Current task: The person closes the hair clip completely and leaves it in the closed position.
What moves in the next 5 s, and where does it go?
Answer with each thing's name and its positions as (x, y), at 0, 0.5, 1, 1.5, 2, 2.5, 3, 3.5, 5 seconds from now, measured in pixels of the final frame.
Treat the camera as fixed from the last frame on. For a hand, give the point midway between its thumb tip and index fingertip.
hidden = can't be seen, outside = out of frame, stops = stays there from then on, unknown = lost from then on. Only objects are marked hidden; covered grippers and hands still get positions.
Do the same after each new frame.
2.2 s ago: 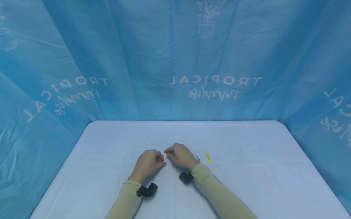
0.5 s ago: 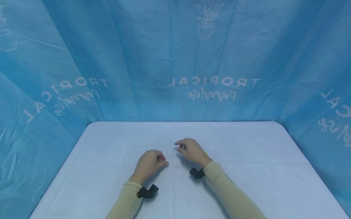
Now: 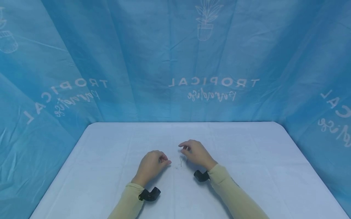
left hand: (169, 162) (170, 161) (174, 162) (178, 164) (180, 165) (180, 166) (180, 166) (179, 162) (177, 157)
right hand: (181, 149) (184, 150) (185, 152) (186, 154) (185, 156) (185, 156) (183, 155) (183, 153) (183, 152)

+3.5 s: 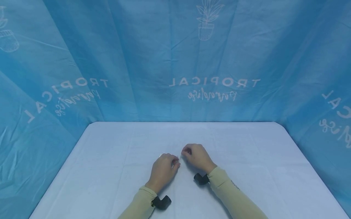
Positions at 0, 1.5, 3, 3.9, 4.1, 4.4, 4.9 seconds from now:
left hand: (179, 162) (177, 157) (174, 156) stops

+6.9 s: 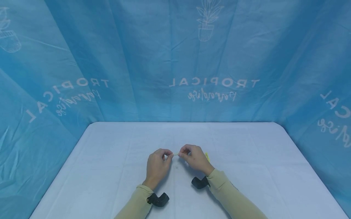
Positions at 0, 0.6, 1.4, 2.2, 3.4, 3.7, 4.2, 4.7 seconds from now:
right hand: (180, 154) (180, 154) (179, 155) (180, 153) (181, 151) (181, 150) (179, 149) (175, 148)

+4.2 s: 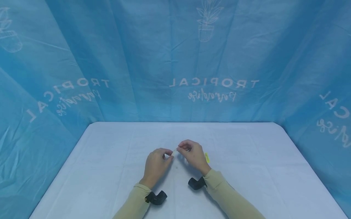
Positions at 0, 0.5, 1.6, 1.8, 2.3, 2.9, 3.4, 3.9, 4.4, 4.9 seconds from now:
white hair clip: (174, 152) (173, 153) (171, 154) (170, 155) stops
right hand: (179, 149) (175, 148) (172, 150) (172, 151) (171, 152) stops

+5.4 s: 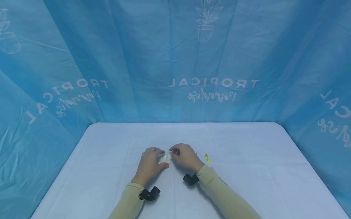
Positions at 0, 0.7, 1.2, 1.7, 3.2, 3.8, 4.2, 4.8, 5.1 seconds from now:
left hand: (167, 159) (170, 156) (174, 157) (180, 155) (186, 160) stops
right hand: (172, 153) (182, 146) (190, 146) (193, 149) (194, 155) stops

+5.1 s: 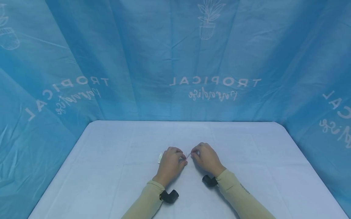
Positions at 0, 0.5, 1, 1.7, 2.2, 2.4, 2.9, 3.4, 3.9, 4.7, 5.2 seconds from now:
pink hair clip: (189, 156) (188, 152) (188, 150) (188, 151) (187, 153) (187, 152) (186, 152) (186, 151) (185, 150) stops
left hand: (187, 160) (186, 156) (185, 154) (186, 153) (187, 154) (186, 154) (185, 152) (185, 152) (182, 149) stops

